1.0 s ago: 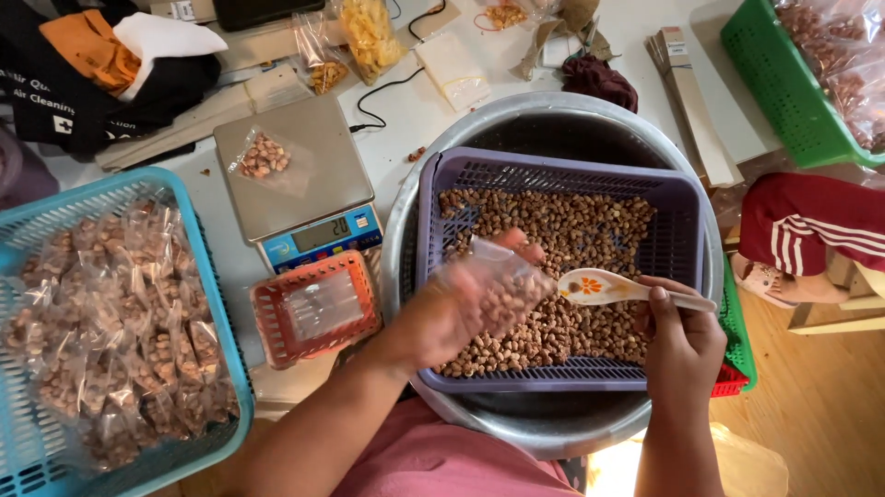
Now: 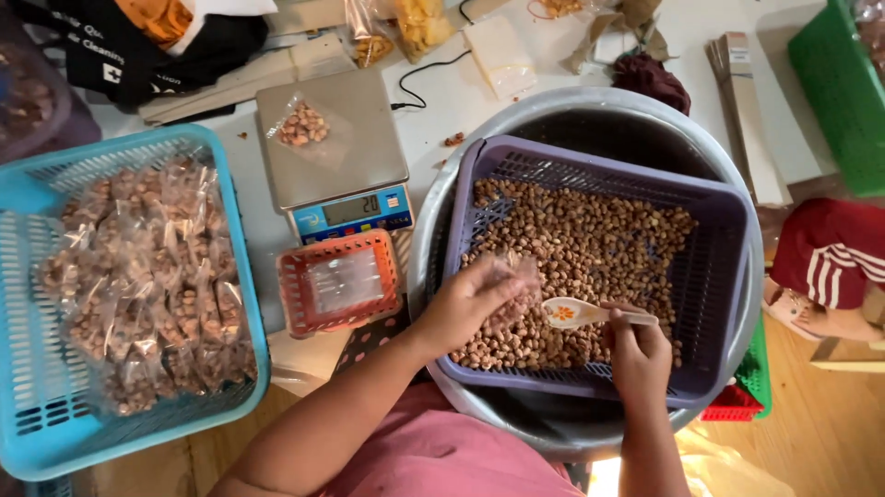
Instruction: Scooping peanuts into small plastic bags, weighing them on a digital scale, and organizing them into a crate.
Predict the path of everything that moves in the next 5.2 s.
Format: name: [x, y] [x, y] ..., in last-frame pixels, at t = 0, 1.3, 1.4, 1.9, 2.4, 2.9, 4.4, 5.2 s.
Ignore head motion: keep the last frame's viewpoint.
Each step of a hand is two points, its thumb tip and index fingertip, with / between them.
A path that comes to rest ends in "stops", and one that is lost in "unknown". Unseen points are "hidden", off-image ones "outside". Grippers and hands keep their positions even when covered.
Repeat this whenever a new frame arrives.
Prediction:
white spoon with orange flower: [592, 313] [665, 327] [664, 327] [664, 333] [672, 340] [675, 344] [678, 341] [662, 324]
small clear bag of peanuts: [509, 290] hidden hidden [307, 162] [307, 162] [307, 162] [517, 295] [312, 151]
small clear bag of peanuts: [301, 124] [301, 124] [301, 124] [505, 249] [532, 314] [479, 226] [314, 121] [301, 139]
left hand: [514, 287]/[517, 292] [329, 192]/[332, 173] [334, 176]/[315, 123] [481, 233]/[487, 224] [524, 298]/[553, 280] [486, 210]/[507, 221] [509, 265]/[526, 269] [347, 163]/[354, 143]
right hand: [617, 312]/[603, 308] [713, 333]/[700, 322] [711, 333]/[700, 322] [707, 338]/[696, 329] [713, 345]/[704, 337] [716, 349]/[706, 340] [720, 346]/[709, 339] [708, 311]/[698, 305]

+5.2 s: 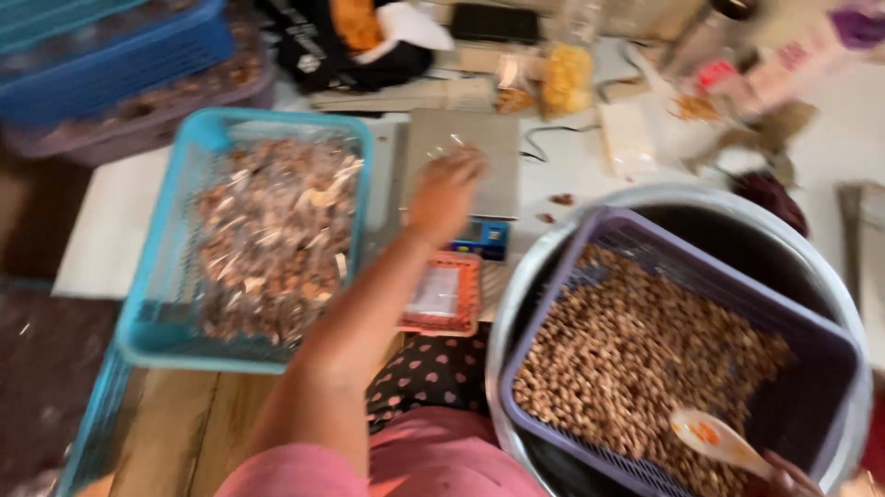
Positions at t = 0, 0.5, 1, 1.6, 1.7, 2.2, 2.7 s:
white spoon with orange flower: [727, 446] [717, 454] [706, 463] [659, 403] [677, 400] [726, 381] [750, 374]
small clear bag of peanuts: [449, 168] [297, 294] hidden hidden hidden hidden hidden
small clear bag of peanuts: [455, 157] [288, 290] hidden hidden hidden hidden hidden
small clear plastic bag: hidden hidden hidden [442, 285] [450, 260] [611, 360] [640, 370]
left hand: [476, 188]/[488, 173] [323, 281]/[315, 272] [401, 297]/[391, 274] [433, 260]/[440, 261] [450, 251]/[460, 250] [613, 363]/[611, 363] [623, 392]/[637, 368]

